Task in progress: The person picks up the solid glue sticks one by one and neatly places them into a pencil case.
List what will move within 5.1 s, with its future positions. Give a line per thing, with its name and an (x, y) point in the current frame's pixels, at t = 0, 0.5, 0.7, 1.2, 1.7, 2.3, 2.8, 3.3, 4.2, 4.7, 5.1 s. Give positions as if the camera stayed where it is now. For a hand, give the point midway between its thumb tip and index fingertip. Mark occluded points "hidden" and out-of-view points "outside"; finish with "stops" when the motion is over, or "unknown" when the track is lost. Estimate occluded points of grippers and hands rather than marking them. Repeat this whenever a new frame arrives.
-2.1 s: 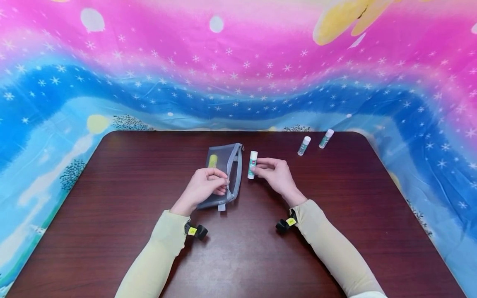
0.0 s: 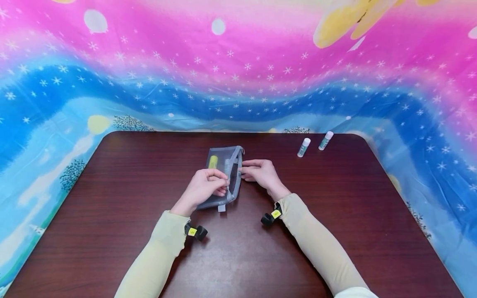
right hand: (242, 166) (243, 165) (244, 164) (246, 163) (248, 161) (255, 157) (265, 150) (276, 143) (295, 136) (305, 133) (310, 132)

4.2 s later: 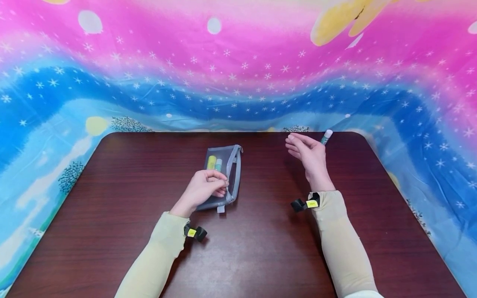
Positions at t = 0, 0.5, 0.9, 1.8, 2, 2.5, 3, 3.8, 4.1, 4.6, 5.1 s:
right hand: (293, 135) (303, 132) (309, 131) (316, 131) (316, 132) (314, 137) (311, 143) (306, 145) stops

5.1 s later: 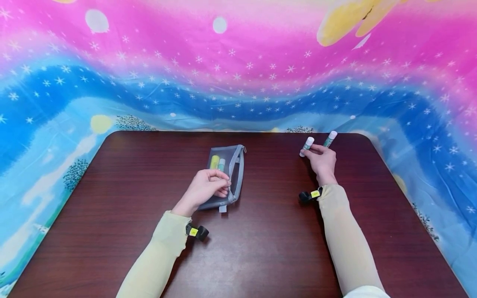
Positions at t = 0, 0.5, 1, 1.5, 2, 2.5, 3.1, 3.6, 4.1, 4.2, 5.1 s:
white and green glue stick: (306, 147) (305, 146) (304, 144) (305, 142) (303, 140) (303, 139) (301, 138) (300, 136) (298, 137) (297, 137) (289, 138)
right hand: (309, 147) (307, 146) (306, 145) (306, 142) (305, 140) (304, 139) (303, 138) (302, 137) (300, 137) (299, 137) (292, 138)

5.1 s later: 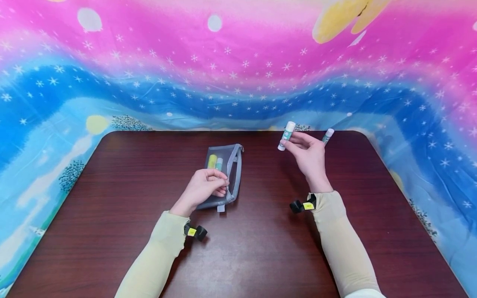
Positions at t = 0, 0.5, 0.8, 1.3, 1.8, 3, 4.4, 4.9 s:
white and green glue stick: (286, 136) (282, 138) (279, 139) (274, 142) (268, 145) (258, 153) (253, 154) (250, 157)
right hand: (289, 136) (283, 138) (281, 139) (275, 142) (270, 145) (261, 153) (256, 154) (253, 157)

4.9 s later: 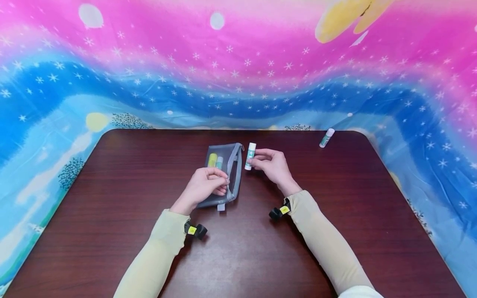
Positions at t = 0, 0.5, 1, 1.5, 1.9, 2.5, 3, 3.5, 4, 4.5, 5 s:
white and green glue stick: (250, 156) (247, 159) (243, 162) (241, 165) (240, 166) (224, 164) stops
right hand: (253, 156) (250, 159) (245, 163) (244, 164) (243, 165) (243, 166) (244, 165) (246, 163) (251, 161) (257, 159) (267, 155)

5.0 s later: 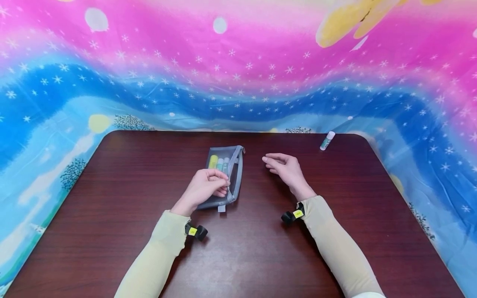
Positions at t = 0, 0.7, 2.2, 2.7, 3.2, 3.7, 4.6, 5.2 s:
right hand: (268, 157) (282, 153) (307, 147) (317, 146) (327, 146) (333, 145) (333, 144) (330, 141)

